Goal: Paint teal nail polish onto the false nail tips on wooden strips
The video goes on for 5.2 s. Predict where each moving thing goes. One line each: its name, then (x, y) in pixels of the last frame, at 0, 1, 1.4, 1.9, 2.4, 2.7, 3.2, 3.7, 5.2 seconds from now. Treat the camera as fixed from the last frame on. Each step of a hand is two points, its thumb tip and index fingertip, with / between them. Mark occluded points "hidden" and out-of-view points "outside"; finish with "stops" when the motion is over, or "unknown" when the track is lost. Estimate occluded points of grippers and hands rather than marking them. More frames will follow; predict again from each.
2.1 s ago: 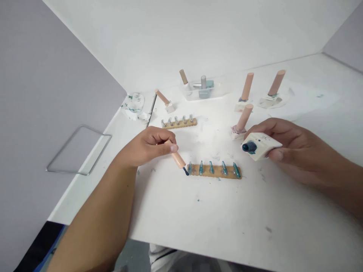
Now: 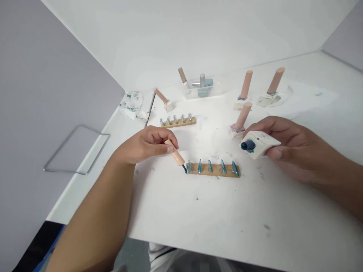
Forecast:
nail polish brush with peach cap: (176, 156) (173, 152) (162, 138) (142, 136) (151, 144) (148, 147) (159, 147) (172, 151) (152, 153)
open white bottle of teal polish: (260, 144) (259, 144) (259, 142) (205, 131) (206, 140) (205, 142) (204, 143) (204, 145) (206, 141)
left hand: (174, 149)/(174, 150) (172, 145)/(171, 146) (156, 127)/(157, 137) (133, 140)/(136, 130) (141, 153)/(140, 138) (141, 154)/(143, 144) (153, 153)/(152, 146) (167, 156)/(169, 150) (146, 156)/(146, 150)
right hand: (261, 151)/(252, 135) (264, 151)/(252, 135) (262, 152)/(252, 134) (203, 143)/(204, 126) (208, 153)/(203, 137) (207, 155)/(202, 139) (204, 155)/(202, 139) (202, 160)/(202, 143) (202, 150)/(203, 136)

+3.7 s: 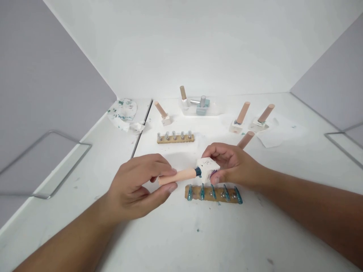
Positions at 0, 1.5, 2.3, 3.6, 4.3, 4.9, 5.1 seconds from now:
nail polish brush with peach cap: (179, 177) (159, 181) (172, 182) stops
left hand: (172, 181)/(178, 177) (149, 183)/(154, 179) (167, 182)/(169, 181) (168, 181)/(172, 178) (169, 184)/(177, 178) (169, 185)/(178, 182) (168, 184)/(178, 181)
right hand: (207, 185)/(206, 166) (209, 175)/(208, 159) stops

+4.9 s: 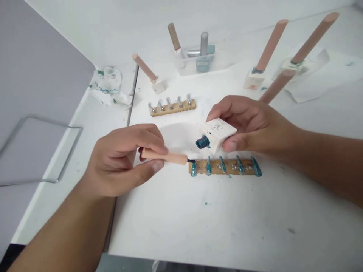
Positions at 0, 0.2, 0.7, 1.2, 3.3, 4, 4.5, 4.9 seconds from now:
nail polish brush with peach cap: (168, 156) (170, 158) (169, 156) (169, 155) (119, 196) (164, 190) (160, 188) (158, 187)
right hand: (218, 150)/(217, 131) (218, 147)/(216, 130) (220, 149)/(218, 132) (219, 151)/(217, 131) (222, 147)/(209, 124) (224, 144)/(204, 124) (224, 140)/(200, 122) (223, 141)/(200, 120)

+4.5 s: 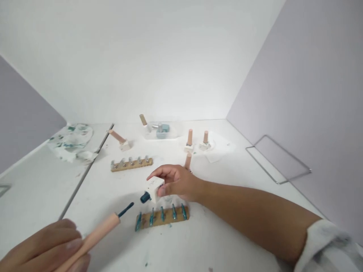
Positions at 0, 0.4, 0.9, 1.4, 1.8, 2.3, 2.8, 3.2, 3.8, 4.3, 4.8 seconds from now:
nail polish brush with peach cap: (103, 240) (101, 240) (98, 240) (109, 235) (123, 227) (121, 225) (114, 228) (104, 235) (117, 230) (116, 236) (120, 236)
open white bottle of teal polish: (154, 189) (155, 188) (154, 189) (153, 193) (151, 197) (152, 196) (152, 194) (153, 193) (153, 192) (154, 191) (155, 189)
right hand: (157, 195)/(149, 180) (155, 196)/(149, 180) (156, 193)/(150, 181) (154, 199)/(147, 187) (151, 206)/(147, 191) (150, 207)/(146, 191) (152, 203)/(148, 189) (152, 201)/(150, 188) (151, 201)/(149, 188) (151, 198)/(150, 185) (153, 194)/(151, 182)

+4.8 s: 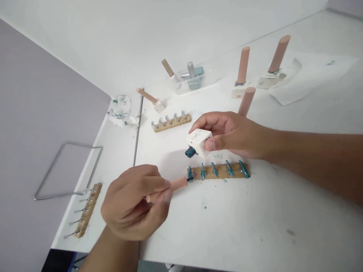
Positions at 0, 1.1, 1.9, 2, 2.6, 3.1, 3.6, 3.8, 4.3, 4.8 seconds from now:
nail polish brush with peach cap: (172, 186) (173, 191) (171, 191) (168, 191) (170, 188) (160, 182) (167, 183) (172, 185) (170, 184) (170, 182)
left hand: (164, 187)/(174, 190) (164, 196)/(175, 198) (162, 195)/(167, 195) (160, 194)/(166, 194) (160, 191)/(164, 192) (154, 183)/(155, 185) (165, 181)/(171, 188) (168, 186)/(174, 191) stops

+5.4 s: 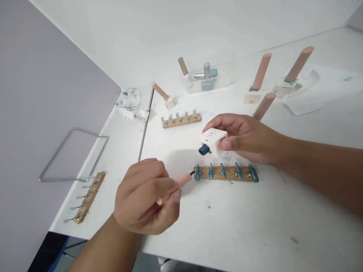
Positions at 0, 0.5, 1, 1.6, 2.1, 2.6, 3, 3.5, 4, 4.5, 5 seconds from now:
nail polish brush with peach cap: (178, 184) (179, 184) (182, 189) (180, 189) (171, 186) (172, 185) (176, 178) (171, 178) (179, 178) (180, 176) (170, 175)
left hand: (174, 185)/(183, 193) (175, 185)/(183, 193) (176, 190)/(183, 200) (175, 191)/(180, 201) (167, 187)/(158, 202) (167, 183)/(173, 191) (173, 177)/(179, 184) (167, 179)/(174, 187) (174, 176)/(180, 184) (175, 176)/(181, 182) (166, 176)/(170, 183)

